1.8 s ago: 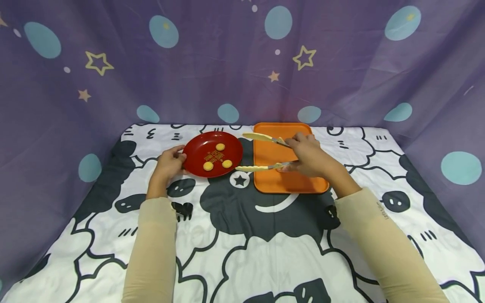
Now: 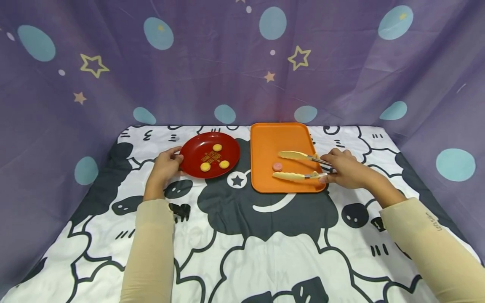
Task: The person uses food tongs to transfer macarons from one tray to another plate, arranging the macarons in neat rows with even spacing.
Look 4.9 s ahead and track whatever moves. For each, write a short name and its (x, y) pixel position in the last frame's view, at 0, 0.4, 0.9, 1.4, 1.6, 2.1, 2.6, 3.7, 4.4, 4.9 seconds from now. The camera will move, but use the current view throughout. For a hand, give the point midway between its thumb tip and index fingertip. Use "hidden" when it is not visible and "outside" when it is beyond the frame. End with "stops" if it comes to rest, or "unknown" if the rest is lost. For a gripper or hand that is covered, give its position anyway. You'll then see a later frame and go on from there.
yellow-tipped food tongs: (311, 167) (309, 168) (309, 169) (309, 170) (309, 169) (304, 163) (289, 155) (251, 148) (231, 147) (226, 148)
pink macaron: (277, 167) (277, 167) (277, 167) (277, 167) (277, 167) (271, 161) (257, 153) (222, 148) (204, 146) (202, 148)
right hand: (313, 171) (314, 171) (313, 173) (313, 172) (313, 172) (307, 166) (291, 158) (254, 151) (234, 150) (229, 151)

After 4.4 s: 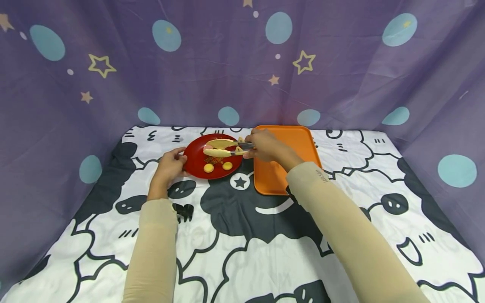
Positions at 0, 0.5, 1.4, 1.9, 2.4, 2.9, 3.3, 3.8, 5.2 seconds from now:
yellow-tipped food tongs: (235, 148) (230, 150) (230, 150) (233, 147) (252, 141) (271, 140) (289, 138) (323, 141) (338, 148)
right hand: (238, 152) (232, 153) (232, 154) (236, 150) (251, 146) (269, 143) (288, 141) (321, 145) (336, 154)

